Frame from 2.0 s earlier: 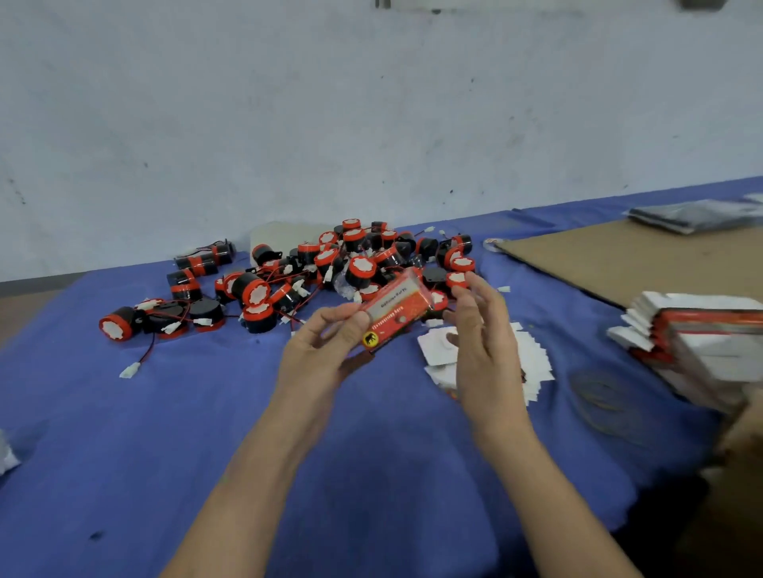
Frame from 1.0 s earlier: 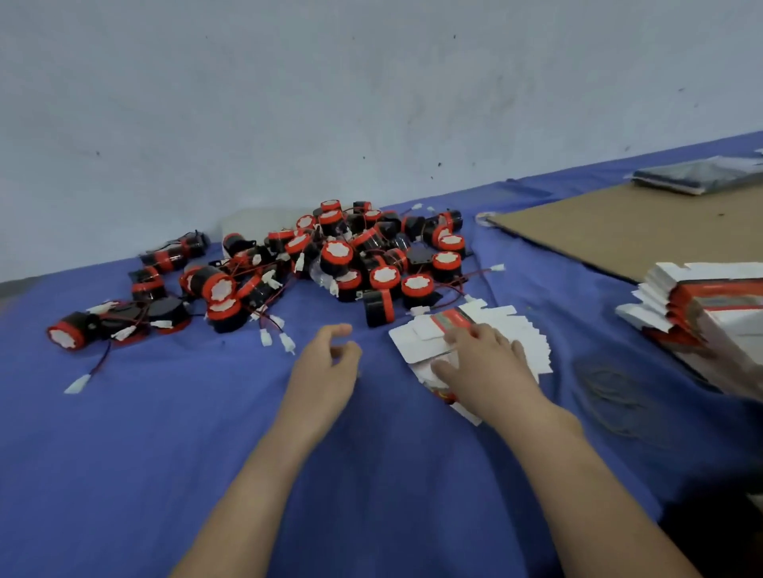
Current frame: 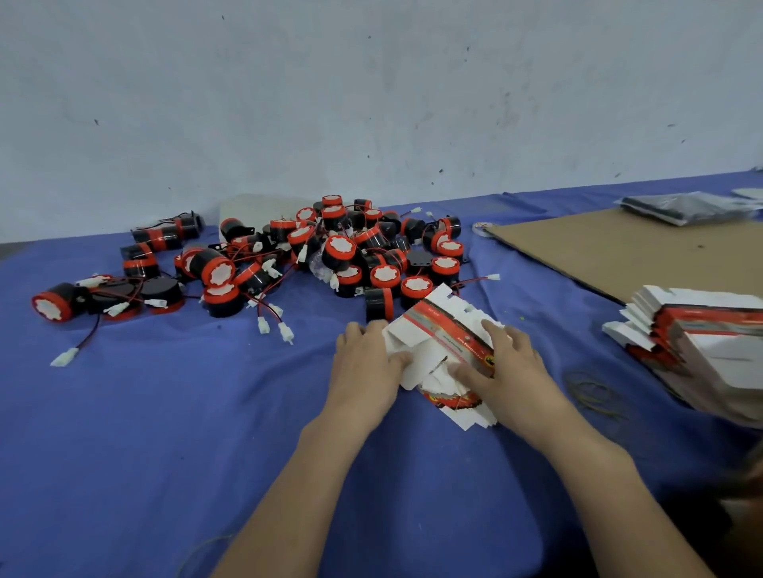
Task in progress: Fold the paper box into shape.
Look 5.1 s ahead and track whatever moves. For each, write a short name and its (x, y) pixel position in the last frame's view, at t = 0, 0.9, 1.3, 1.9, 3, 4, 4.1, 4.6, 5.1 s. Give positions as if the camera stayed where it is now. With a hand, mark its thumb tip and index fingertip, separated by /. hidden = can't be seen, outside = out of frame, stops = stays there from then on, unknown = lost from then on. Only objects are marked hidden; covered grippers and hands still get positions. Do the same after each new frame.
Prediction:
red and white paper box: (444, 336) (393, 303) (312, 358) (272, 304) (308, 348) (286, 336) (291, 335) (298, 345) (303, 344)
left hand: (406, 344)/(393, 323) (362, 328)/(350, 285) (337, 318)/(354, 307) (269, 268)/(269, 268) (320, 311)/(305, 269) (261, 289)/(283, 267) (276, 287)/(315, 282) (282, 294)/(328, 289) (287, 287)/(316, 265)
right hand: (452, 358)/(484, 316) (447, 289)/(433, 276) (345, 331)/(357, 298) (339, 377)/(343, 350) (302, 339)/(329, 275) (289, 323)/(325, 257) (292, 326)/(306, 267) (310, 326)/(304, 301) (308, 326)/(308, 306)

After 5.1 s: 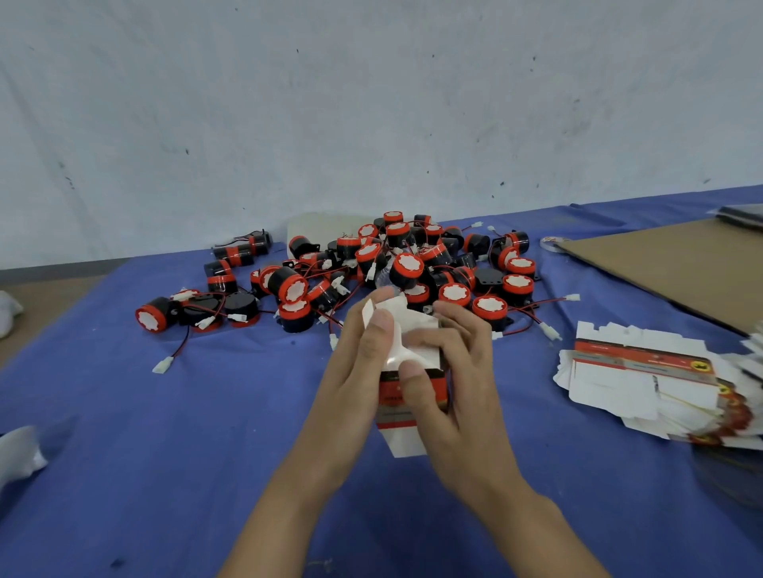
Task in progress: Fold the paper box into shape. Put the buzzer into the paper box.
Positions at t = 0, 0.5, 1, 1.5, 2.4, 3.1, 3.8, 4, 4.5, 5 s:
red and white paper box: (409, 375) (406, 371) (415, 376) (409, 389) (405, 376) (396, 367) (434, 368) stops
red and black wired buzzer: (325, 294) (325, 294) (325, 294) (325, 294) (325, 294) (325, 294) (325, 294) (328, 299) (360, 455) (440, 376)
left hand: (388, 314)/(409, 290) (362, 297)/(414, 303) (418, 346)/(432, 330) (426, 364)/(437, 338) (405, 353)/(406, 317) (407, 411)/(460, 340) (345, 356)/(344, 354) (325, 323)/(333, 323) (305, 196)/(327, 181) (298, 242)/(314, 248)
right hand: (405, 354)/(402, 332) (406, 384)/(401, 322) (388, 397)/(421, 310) (376, 424)/(411, 320) (386, 428)/(418, 308) (407, 426)/(420, 338) (467, 357)/(492, 301) (473, 339)/(494, 283) (372, 344)/(323, 348) (424, 307)/(385, 361)

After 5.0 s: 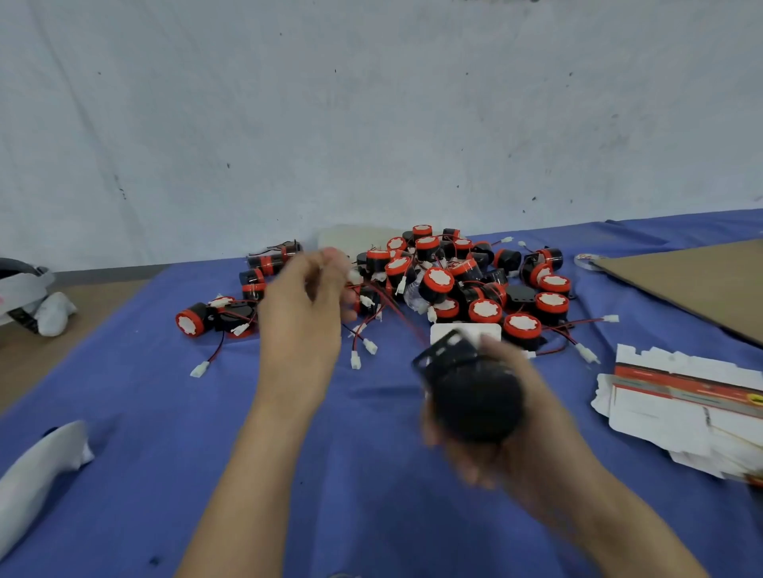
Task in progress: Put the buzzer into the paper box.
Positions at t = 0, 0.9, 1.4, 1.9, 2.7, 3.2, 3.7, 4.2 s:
red and white paper box: (463, 333) (463, 333) (463, 333) (468, 397) (464, 396) (460, 392) (455, 399) (454, 403)
red and black wired buzzer: (476, 396) (500, 352) (454, 343) (462, 399) (452, 403) (447, 405) (449, 408) (450, 412)
left hand: (339, 257)/(353, 262) (501, 309)/(506, 302) (442, 322)/(444, 283) (443, 371)/(455, 350) (430, 375)/(442, 367) (435, 380)/(437, 376) (422, 379)/(425, 369) (414, 393)/(427, 375)
right hand: (465, 326)/(425, 379) (519, 315)/(497, 324) (525, 338)/(521, 329) (475, 403)/(468, 367) (470, 407)/(471, 372) (458, 389)/(461, 361) (463, 395)/(462, 376) (472, 390)/(471, 376)

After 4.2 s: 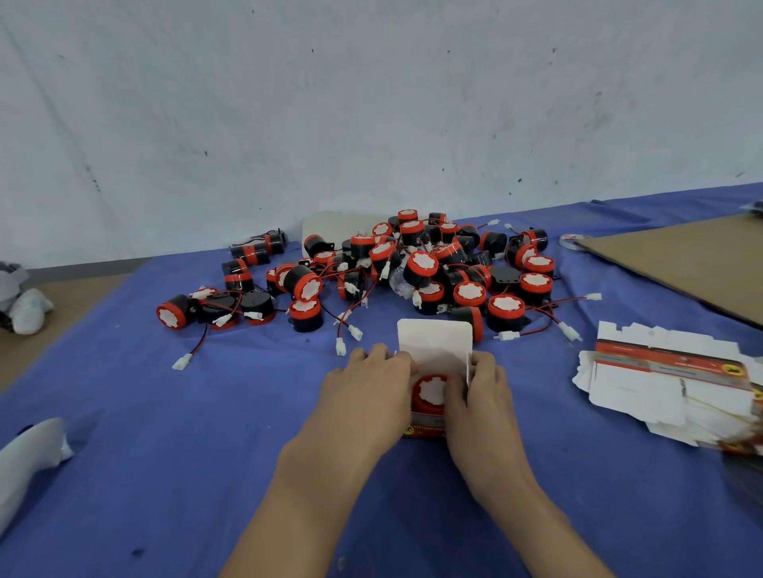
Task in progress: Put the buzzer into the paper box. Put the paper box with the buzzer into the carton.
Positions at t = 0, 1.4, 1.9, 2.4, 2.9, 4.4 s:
red and white paper box: (433, 384) (434, 380) (432, 384) (438, 406) stops
left hand: (396, 377)/(410, 358) (388, 376)/(397, 379) (395, 343)/(410, 337) (384, 384)/(425, 379) (435, 424)/(436, 383) (416, 424)/(414, 412)
right hand: (454, 372)/(453, 357) (456, 375)/(451, 362) (453, 347)/(425, 344) (458, 383)/(436, 374) (450, 417)/(434, 390) (463, 436)/(436, 405)

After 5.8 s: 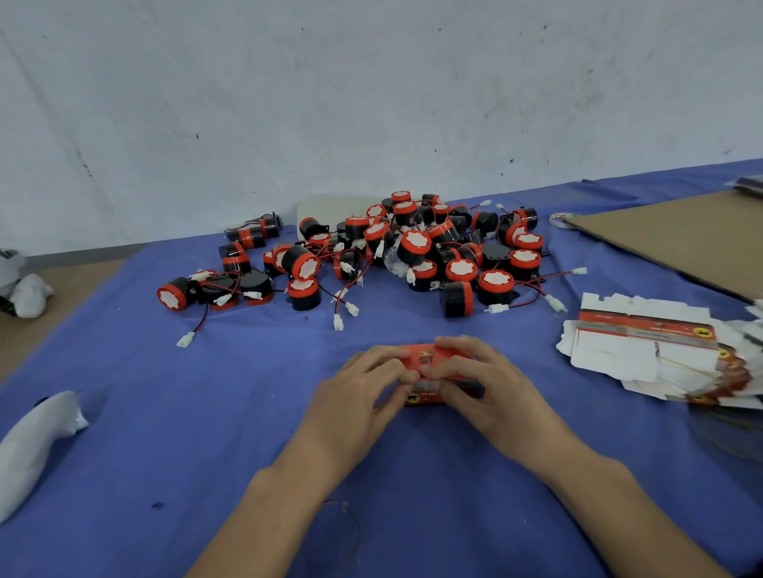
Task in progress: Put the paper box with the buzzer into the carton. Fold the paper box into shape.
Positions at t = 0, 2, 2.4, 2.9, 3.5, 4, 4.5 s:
red and white paper box: (641, 336) (641, 336) (649, 338) (607, 320) (546, 376) (499, 390) (495, 336)
left hand: (409, 383)/(414, 382) outside (434, 335)/(444, 325) (433, 345)/(453, 336) (465, 359)/(479, 349) (479, 358)/(496, 365) (516, 323)/(500, 299)
right hand: (432, 387)/(419, 378) (760, 319)/(736, 297) (577, 346)/(610, 317) (597, 360)/(586, 319) (570, 346)/(571, 310) (534, 344)/(533, 316) (494, 299)/(532, 274)

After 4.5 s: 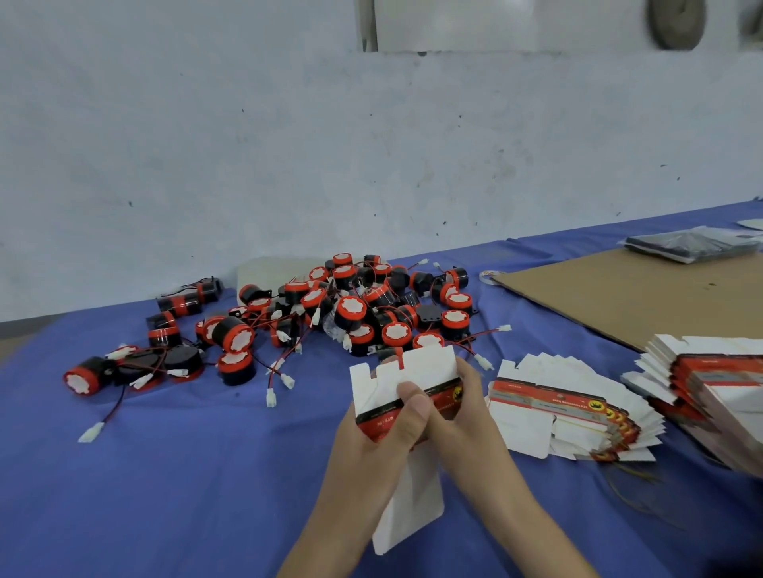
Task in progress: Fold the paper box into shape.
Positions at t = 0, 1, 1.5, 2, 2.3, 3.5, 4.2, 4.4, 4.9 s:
red and white paper box: (408, 417) (378, 436) (361, 417) (382, 433) (392, 405) (378, 442) (399, 433) (398, 436) (393, 421)
left hand: (423, 405)/(416, 375) (354, 389)/(335, 335) (315, 377)/(351, 362) (323, 371)/(378, 375) (300, 371)/(341, 374) (363, 381)/(383, 383) (389, 408)/(394, 370) (403, 423)/(400, 375) (361, 398)/(399, 397)
right hand: (406, 378)/(439, 351) (405, 398)/(382, 359) (404, 391)/(396, 344) (401, 396)/(382, 356) (398, 384)/(409, 345) (379, 417)/(373, 399) (393, 442)/(396, 372) (364, 459)/(390, 361) (383, 435)/(395, 353)

